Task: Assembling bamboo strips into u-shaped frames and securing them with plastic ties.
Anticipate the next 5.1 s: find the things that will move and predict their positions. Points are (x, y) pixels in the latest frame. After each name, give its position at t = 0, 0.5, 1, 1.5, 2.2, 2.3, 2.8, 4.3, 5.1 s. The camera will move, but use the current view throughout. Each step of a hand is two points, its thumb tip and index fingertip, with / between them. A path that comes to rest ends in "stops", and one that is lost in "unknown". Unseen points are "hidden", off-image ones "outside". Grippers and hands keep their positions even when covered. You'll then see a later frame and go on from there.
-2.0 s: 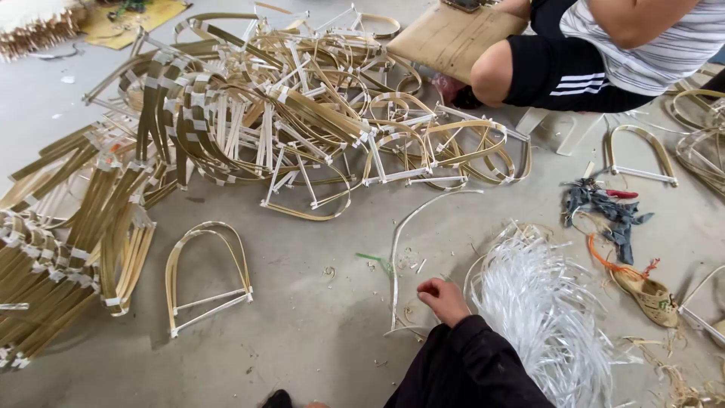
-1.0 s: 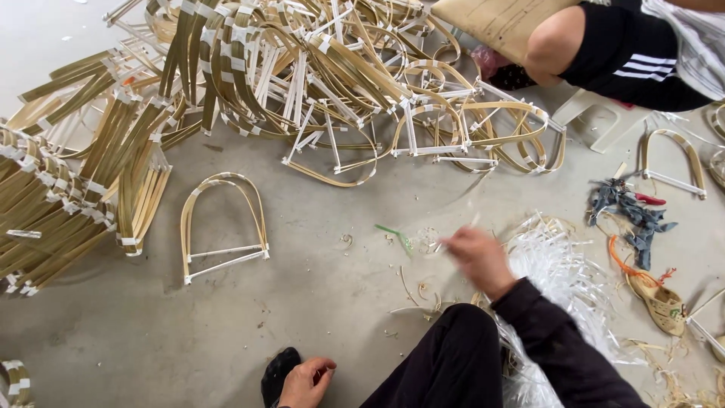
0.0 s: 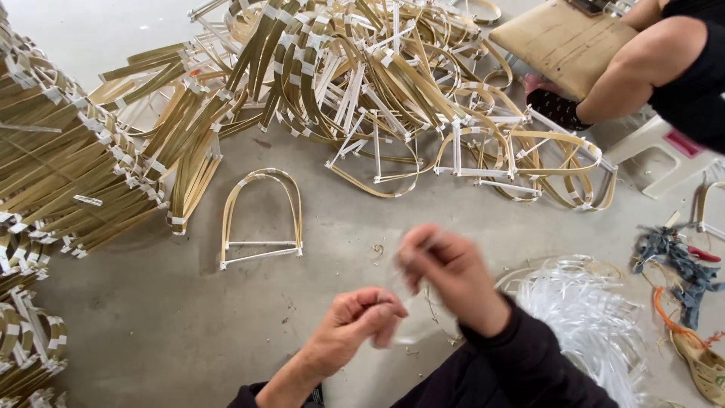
white plastic tie: (402, 292) (360, 295) (320, 313) (330, 282) (339, 278) stops
white plastic tie: hidden (372, 303) (347, 322) (368, 311) stops
u-shaped bamboo frame: (262, 218) (262, 218) (254, 219) (342, 283) (347, 294) stops
u-shaped bamboo frame: (262, 222) (262, 222) (262, 222) (262, 222) (257, 212) (263, 218) (347, 300) (333, 294) (333, 294)
u-shaped bamboo frame: hidden hidden hidden hidden hidden hidden hidden (251, 211) (306, 271)
u-shaped bamboo frame: hidden hidden hidden hidden hidden hidden hidden (271, 233) (220, 273)
u-shaped bamboo frame: hidden hidden hidden hidden hidden hidden hidden (275, 242) (223, 275)
left hand: (388, 308)/(399, 309) (275, 316)/(276, 313) (298, 325)/(302, 324) (273, 309)/(280, 305) (292, 310)/(271, 290) (272, 300)/(250, 283) (286, 294)/(277, 284) unknown
right hand: (407, 255)/(404, 259) (439, 252)/(439, 256) (293, 236)/(307, 229) (388, 297)/(391, 296) (292, 234)/(292, 231) (311, 225)/(308, 224) (367, 225)/(367, 242) (306, 233)/(281, 215) (336, 201)/(328, 191)

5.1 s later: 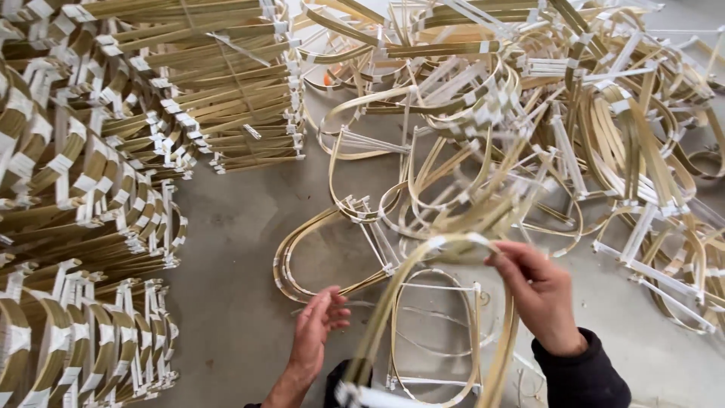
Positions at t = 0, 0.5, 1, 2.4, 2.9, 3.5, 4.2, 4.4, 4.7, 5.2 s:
u-shaped bamboo frame: (436, 323) (436, 348) (448, 342) (448, 342) (448, 342) hidden hidden hidden hidden hidden
u-shaped bamboo frame: hidden (463, 233) (472, 224) (494, 354) (476, 357) (446, 348) (446, 348) hidden hidden hidden
u-shaped bamboo frame: hidden hidden hidden (447, 204) (454, 204) (427, 253) (454, 349) (448, 337) (448, 337) hidden
u-shaped bamboo frame: hidden hidden hidden (446, 188) (431, 177) (420, 194) (351, 221) (318, 210) (456, 331) (455, 341)
left hand: (325, 299)/(339, 291) (391, 349)/(390, 325) (399, 345)/(396, 309) (448, 262)/(457, 252) (416, 199)/(408, 197) (369, 231)/(378, 222) (275, 259)/(301, 249) (257, 269)/(288, 258) (366, 315)/(389, 320) outside
right hand: (498, 262)/(492, 245) (478, 297)/(477, 281) (519, 254)/(522, 250) outside/(556, 406) (538, 404)/(537, 395) (484, 311)/(481, 286) (516, 378)/(515, 367) (503, 375)/(498, 365) (525, 360)/(512, 334) (509, 360)/(509, 329)

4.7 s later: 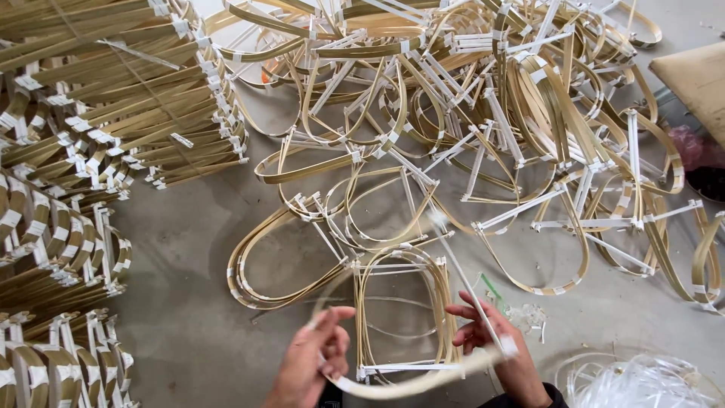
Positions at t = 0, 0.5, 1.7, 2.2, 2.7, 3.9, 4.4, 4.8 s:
u-shaped bamboo frame: (408, 312) (415, 322) (406, 327) hidden hidden hidden hidden hidden
u-shaped bamboo frame: (393, 210) (393, 210) (393, 210) (387, 214) (420, 293) (415, 324) hidden hidden
u-shaped bamboo frame: hidden hidden (369, 215) (369, 215) (369, 215) (430, 320) (438, 319) (417, 336)
left hand: (317, 312)/(342, 313) (377, 403)/(387, 399) (322, 305)/(312, 283) (365, 347)/(353, 304) (336, 285)/(329, 265) (426, 407)/(434, 397) (355, 294)/(338, 245) (313, 280)/(318, 278)
right hand: (477, 327)/(464, 304) (462, 329)/(461, 301) (481, 341)/(455, 319) (417, 241)/(405, 235) (478, 338)/(474, 322) (533, 302)/(511, 280) (510, 327)/(519, 302) (476, 337)/(482, 314)

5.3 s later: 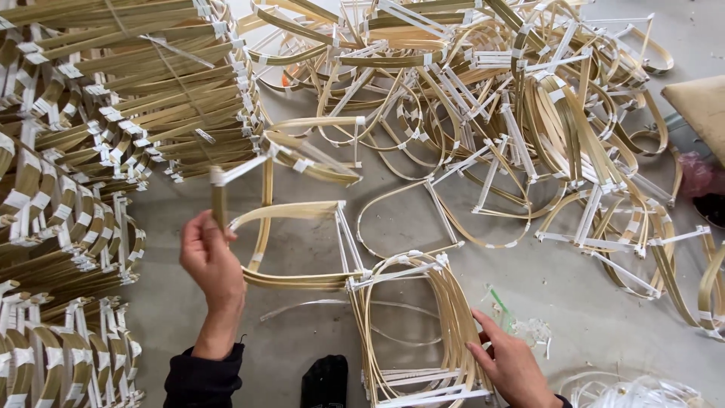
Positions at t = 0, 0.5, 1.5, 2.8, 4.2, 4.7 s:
white plastic tie: (391, 304) (391, 304) (391, 304) (391, 304) (382, 307) (372, 304)
u-shaped bamboo frame: (255, 210) (208, 227) (435, 350) (416, 336) (447, 346) (447, 346)
u-shaped bamboo frame: (294, 246) (291, 264) (295, 254) stops
u-shaped bamboo frame: (312, 153) (289, 171) stops
left hand: (221, 219)/(225, 215) (263, 235)/(252, 222) (361, 341)/(373, 325) (341, 317)/(351, 310) (368, 316)/(372, 308) (357, 319)/(362, 318)
right hand: (466, 346)/(473, 305) (471, 342)/(472, 302) (500, 339)/(503, 308) (489, 313)/(468, 302) (566, 354)/(564, 331) (411, 350)/(415, 342)

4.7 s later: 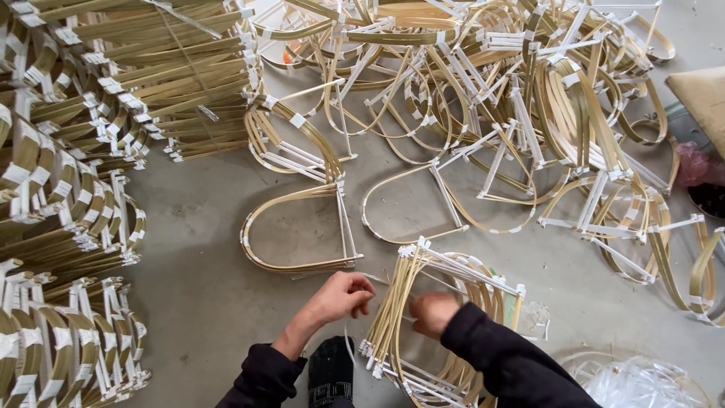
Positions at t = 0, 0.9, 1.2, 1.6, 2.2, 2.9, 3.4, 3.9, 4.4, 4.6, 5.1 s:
white plastic tie: (379, 281) (405, 306) (416, 319) (423, 314) (421, 302) (397, 316) (417, 290) (397, 305) (398, 301) (397, 302) (394, 289)
left hand: (363, 295)/(367, 295) (376, 301)/(384, 296) (404, 314)/(412, 308) (415, 315)/(417, 312) (411, 324)/(420, 315) (370, 285)/(374, 299) (402, 297)/(404, 302) (393, 306)/(395, 289) (388, 299)/(390, 295) stops
right hand: (413, 326)/(418, 318) (439, 331)/(419, 314) (429, 331)/(417, 315) (432, 318)/(427, 297) (424, 313)/(418, 314) (431, 302)/(431, 315) (424, 299)/(417, 294) (398, 306)/(402, 302) (399, 310)/(405, 308) (401, 299)/(403, 298) (394, 305)/(397, 300)

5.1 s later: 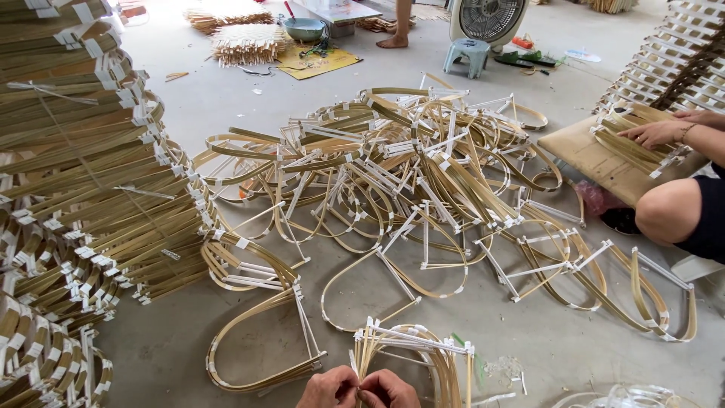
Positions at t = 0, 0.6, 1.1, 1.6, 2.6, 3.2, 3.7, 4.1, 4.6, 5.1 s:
white plastic tie: (493, 399) (493, 399) (493, 399) (469, 402) hidden (458, 398) outside outside outside hidden
u-shaped bamboo frame: (412, 376) (412, 376) (412, 376) (410, 400) (416, 381) stops
left hand: (350, 386)/(351, 382) (358, 395)/(352, 388) (351, 394)/(343, 390) outside/(398, 401) unknown
right hand: (363, 391)/(366, 385) (368, 387)/(363, 389) (378, 371)/(380, 366) (488, 374)/(484, 361) unknown

